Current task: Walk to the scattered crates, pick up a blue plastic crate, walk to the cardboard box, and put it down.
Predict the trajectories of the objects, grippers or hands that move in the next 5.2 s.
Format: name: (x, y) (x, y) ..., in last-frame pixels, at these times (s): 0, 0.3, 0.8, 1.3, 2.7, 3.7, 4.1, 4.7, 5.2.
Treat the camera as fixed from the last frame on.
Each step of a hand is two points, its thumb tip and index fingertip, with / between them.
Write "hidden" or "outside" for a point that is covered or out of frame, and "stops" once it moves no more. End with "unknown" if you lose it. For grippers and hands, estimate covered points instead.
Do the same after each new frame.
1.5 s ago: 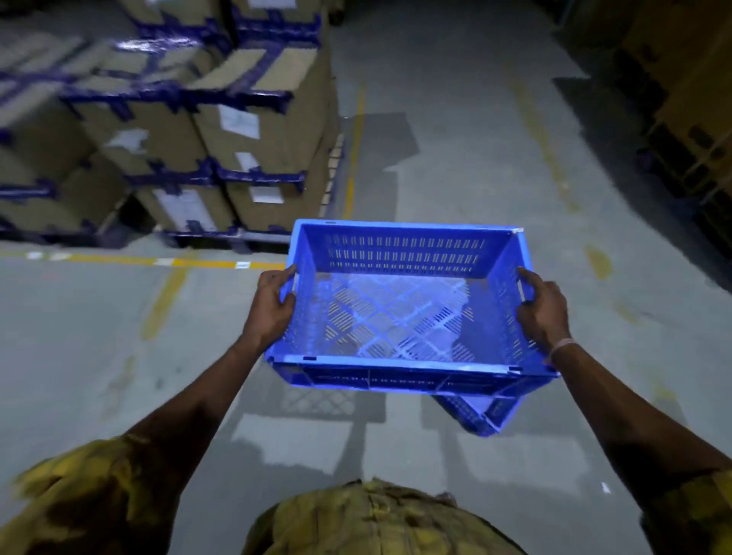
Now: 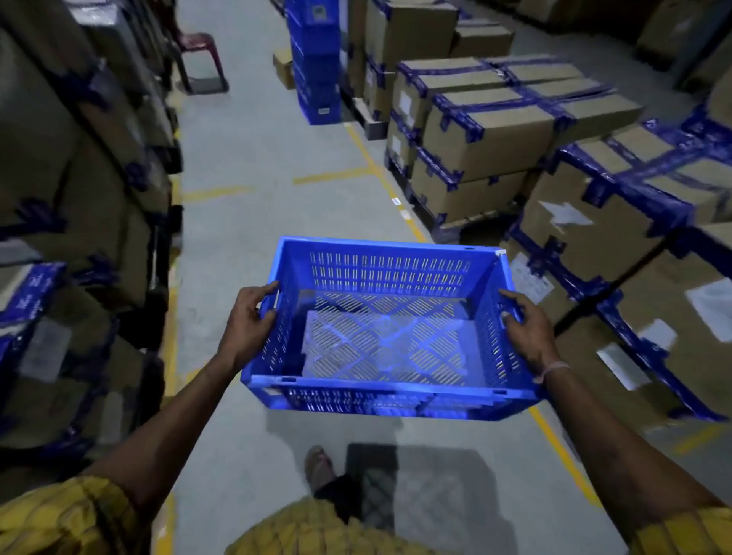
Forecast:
blue plastic crate with lattice bottom: (391, 328) (339, 254) (301, 171) (281, 106) (248, 16) outside outside outside outside
left hand: (271, 310)/(275, 284) (229, 243)/(232, 222) (213, 163)/(213, 146) (209, 105)/(208, 91) (200, 10)/(201, 3) outside outside outside outside
right hand: (508, 317)/(502, 295) (435, 242)/(431, 227) (375, 155)/(371, 146) (343, 91)/(339, 84) (290, 8)/(289, 5) outside outside outside outside

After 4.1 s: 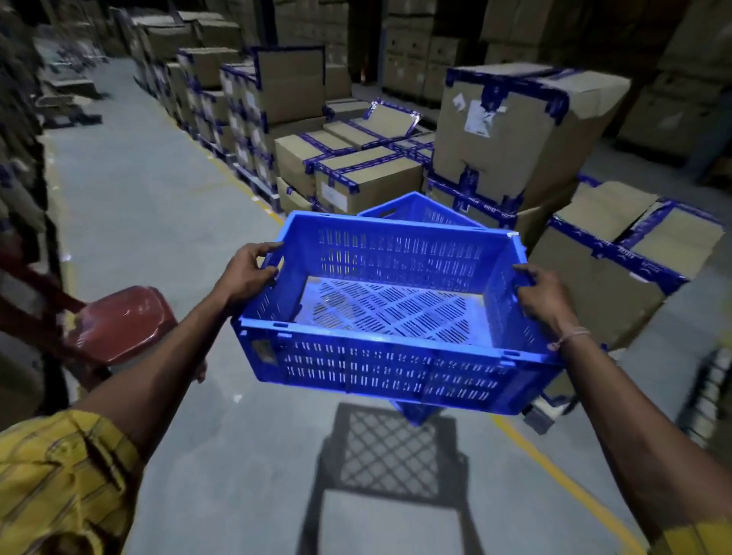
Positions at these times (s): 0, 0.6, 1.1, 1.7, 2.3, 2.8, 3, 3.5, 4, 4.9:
blue plastic crate with lattice bottom: (399, 312) (434, 288) (460, 279) (485, 267) (489, 273) (489, 272) (488, 271) (494, 274) (491, 270) (484, 263)
left hand: (268, 271)/(278, 245) (296, 185)/(309, 170) (349, 168)/(362, 156) (387, 157)/(397, 148) (386, 160)/(395, 157) (390, 171)/(403, 151) (392, 171)/(403, 152) (398, 177)/(408, 157) (395, 170)/(403, 151) (418, 195)/(436, 199)
right hand: (521, 291)/(512, 268) (476, 252)/(481, 237) (489, 226)/(499, 215) (502, 202)/(510, 204) (502, 216)/(528, 200) (500, 189)/(539, 180) (483, 208)/(527, 203) (483, 220)/(528, 207) (484, 211)/(521, 209) (475, 203)/(510, 204)

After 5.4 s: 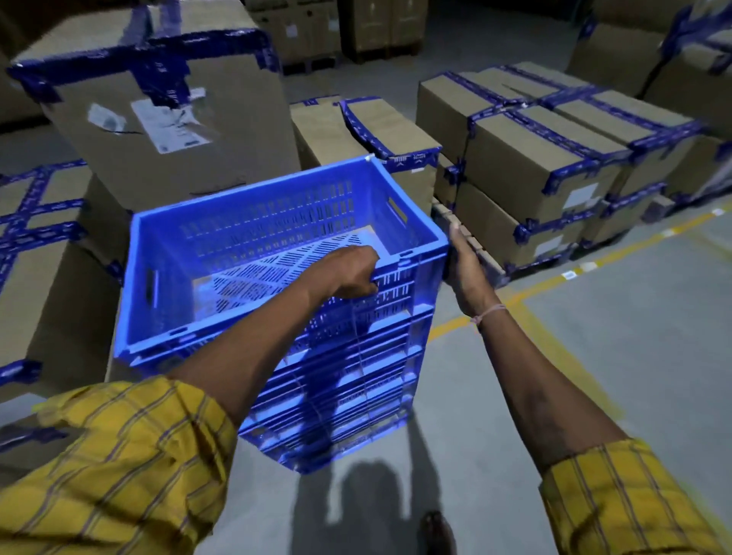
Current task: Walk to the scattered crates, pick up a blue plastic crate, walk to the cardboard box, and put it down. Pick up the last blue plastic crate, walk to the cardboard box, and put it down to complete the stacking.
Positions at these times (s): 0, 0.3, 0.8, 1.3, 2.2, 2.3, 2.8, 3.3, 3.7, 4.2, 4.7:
blue plastic crate with lattice bottom: (280, 272) (275, 270) (282, 270) (288, 267) (280, 254) (280, 254) (280, 254) hidden hidden hidden hidden
left hand: (375, 287)/(359, 276) (372, 285)/(359, 275) (372, 284)/(363, 275) (354, 289)/(337, 272) (359, 278)/(342, 240) (417, 273)/(400, 225) (688, 283)/(664, 231) outside outside outside outside
right hand: (447, 223)/(423, 228) (443, 246)/(419, 249) (439, 198)/(409, 210) (376, 234)/(393, 197) (452, 253)/(466, 223) (494, 257)/(506, 226) outside outside outside outside outside

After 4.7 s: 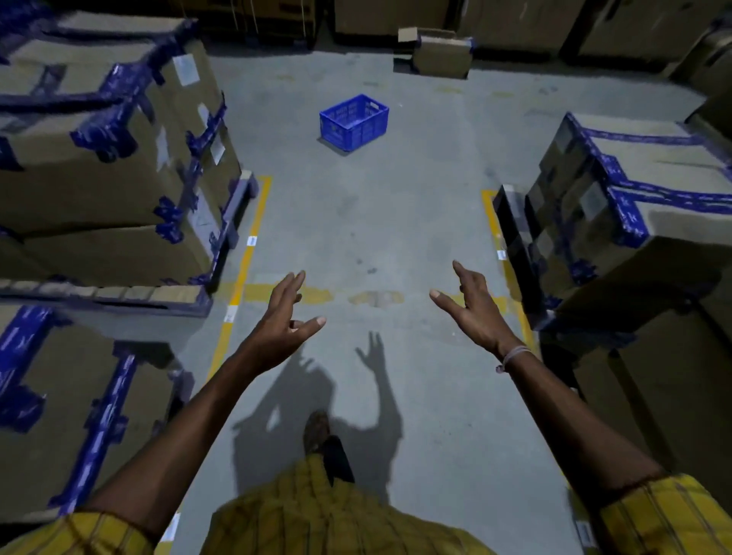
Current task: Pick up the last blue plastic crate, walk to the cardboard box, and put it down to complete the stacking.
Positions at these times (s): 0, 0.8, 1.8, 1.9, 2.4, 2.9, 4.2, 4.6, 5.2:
blue plastic crate with solid bottom: (353, 122) (353, 122) (353, 122) (353, 122) (353, 122) (353, 122) (353, 122) (354, 107) (347, 47)
left hand: (321, 317)/(302, 271) (356, 116)/(349, 96) (378, 25)/(371, 12) (380, 19)/(373, 6) (383, 11)/(368, 6) (366, 25)/(352, 20) (340, 122)/(328, 121) (342, 100)/(330, 109) (331, 48)/(320, 42)
right hand: (435, 290)/(455, 261) (418, 110)/(437, 105) (417, 10)/(430, 12) (416, 9)/(428, 11) outside (389, 8)/(390, 5) (368, 104)/(368, 102) (365, 89)/(366, 86) (367, 25)/(358, 21)

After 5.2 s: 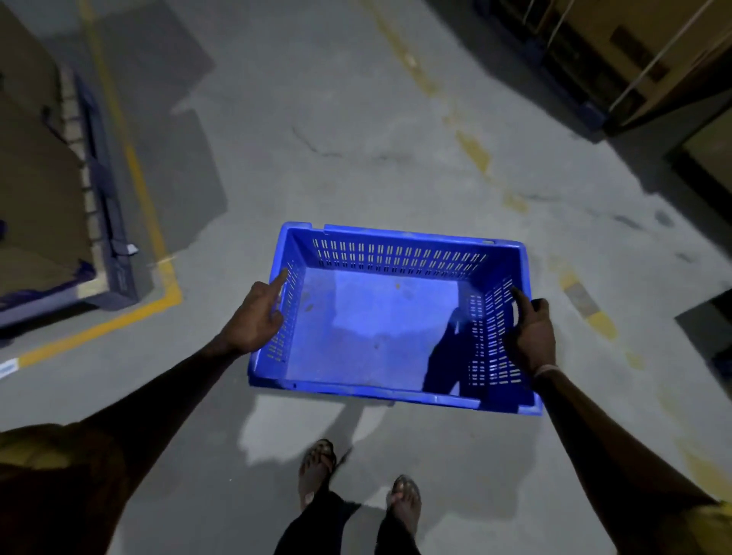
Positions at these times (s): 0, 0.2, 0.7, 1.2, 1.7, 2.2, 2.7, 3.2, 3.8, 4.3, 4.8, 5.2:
blue plastic crate with solid bottom: (397, 318) (370, 308) (254, 399) outside outside hidden hidden hidden hidden hidden hidden hidden
left hand: (274, 315)/(278, 271) (214, 308)/(215, 254) outside unknown
right hand: (514, 334)/(515, 293) (523, 321)/(519, 267) (496, 316)/(470, 244) (132, 385)/(29, 330) outside unknown

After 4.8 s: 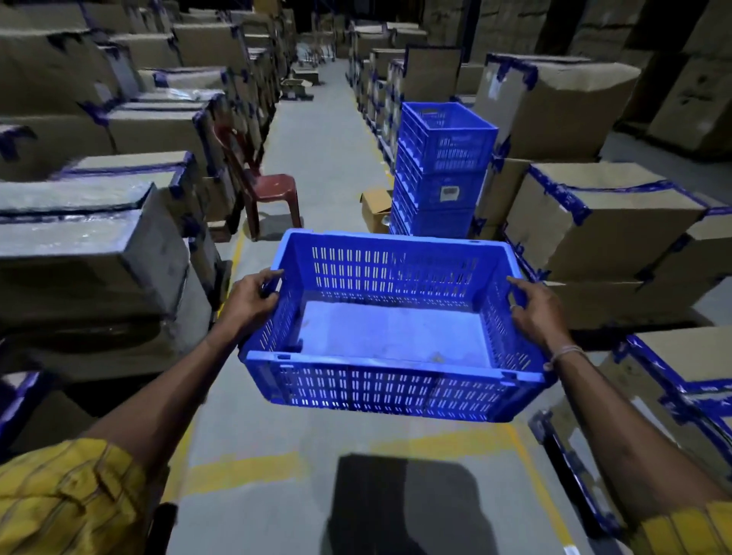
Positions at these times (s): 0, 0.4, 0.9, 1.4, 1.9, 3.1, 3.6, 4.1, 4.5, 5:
blue plastic crate with solid bottom: (395, 325) (375, 246) (362, 186) (342, 130) (364, 95) (418, 87) (438, 87) stops
left hand: (273, 296)/(282, 273) (288, 216)/(296, 201) (296, 158)/(304, 149) (296, 95)/(305, 90) (329, 60)/(338, 55) (412, 59)/(421, 54) (431, 59)/(440, 55) (429, 62)/(437, 59) (430, 65)/(435, 64) (430, 66)/(431, 64)
right hand: (518, 311)/(511, 283) (466, 235)/(464, 216) (437, 176)/(440, 163) (405, 119)/(414, 109) (415, 82)/(427, 72) (441, 77)/(457, 70) (465, 77)/(476, 75) (459, 77)/(472, 74) (451, 79)/(467, 74) (449, 36)/(469, 41)

